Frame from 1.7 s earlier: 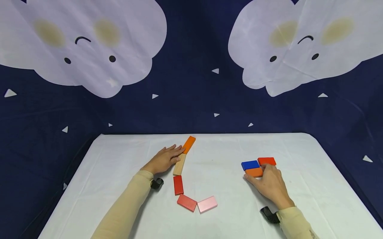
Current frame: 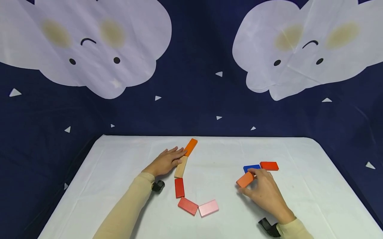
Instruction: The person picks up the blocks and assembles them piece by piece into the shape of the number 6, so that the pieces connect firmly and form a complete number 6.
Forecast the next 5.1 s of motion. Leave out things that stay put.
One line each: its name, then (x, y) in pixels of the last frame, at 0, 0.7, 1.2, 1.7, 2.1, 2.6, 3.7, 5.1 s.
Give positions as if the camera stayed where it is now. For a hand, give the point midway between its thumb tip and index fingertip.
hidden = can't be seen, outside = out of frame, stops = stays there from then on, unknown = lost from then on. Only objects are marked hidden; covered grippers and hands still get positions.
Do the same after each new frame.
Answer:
light orange block: (245, 180) (233, 185) (227, 188) (223, 190) (222, 192) stops
right hand: (245, 181) (232, 186) (226, 191) (222, 193) (220, 193) (220, 194) (225, 187) (250, 165)

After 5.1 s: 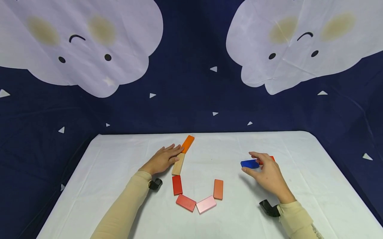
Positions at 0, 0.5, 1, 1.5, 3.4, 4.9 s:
blue block: (250, 164) (250, 164) (250, 164) (248, 165) (228, 162) (217, 166)
right hand: (247, 161) (250, 161) (251, 163) (249, 164) (228, 162) (218, 167)

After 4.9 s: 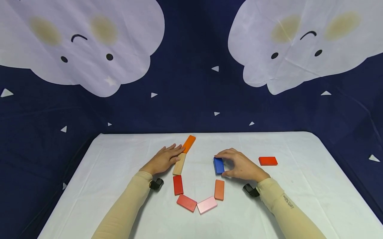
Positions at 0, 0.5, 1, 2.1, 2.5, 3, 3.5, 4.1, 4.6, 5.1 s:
right hand: (219, 167) (217, 169) (217, 171) (217, 172) (223, 168) (239, 163) (254, 160) (265, 157) (268, 157) (269, 161)

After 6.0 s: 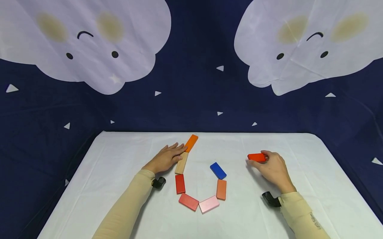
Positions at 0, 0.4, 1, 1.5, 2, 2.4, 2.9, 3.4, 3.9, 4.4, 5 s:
red block: (257, 157) (241, 158) (217, 161) (205, 164) (197, 167) (194, 170) stops
right hand: (256, 157) (241, 158) (216, 162) (205, 165) (197, 168) (194, 172) (192, 174) (197, 163) (216, 160) (220, 170) (219, 170)

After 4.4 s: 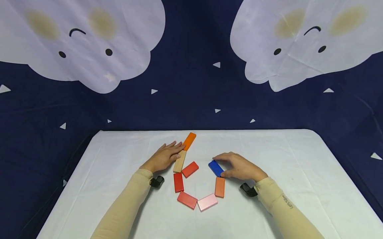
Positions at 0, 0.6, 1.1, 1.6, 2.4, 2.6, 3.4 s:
blue block: (216, 169) (216, 168) (210, 166) (207, 168) stops
right hand: (218, 168) (217, 168) (211, 166) (207, 168) (220, 172) (221, 177) (218, 186)

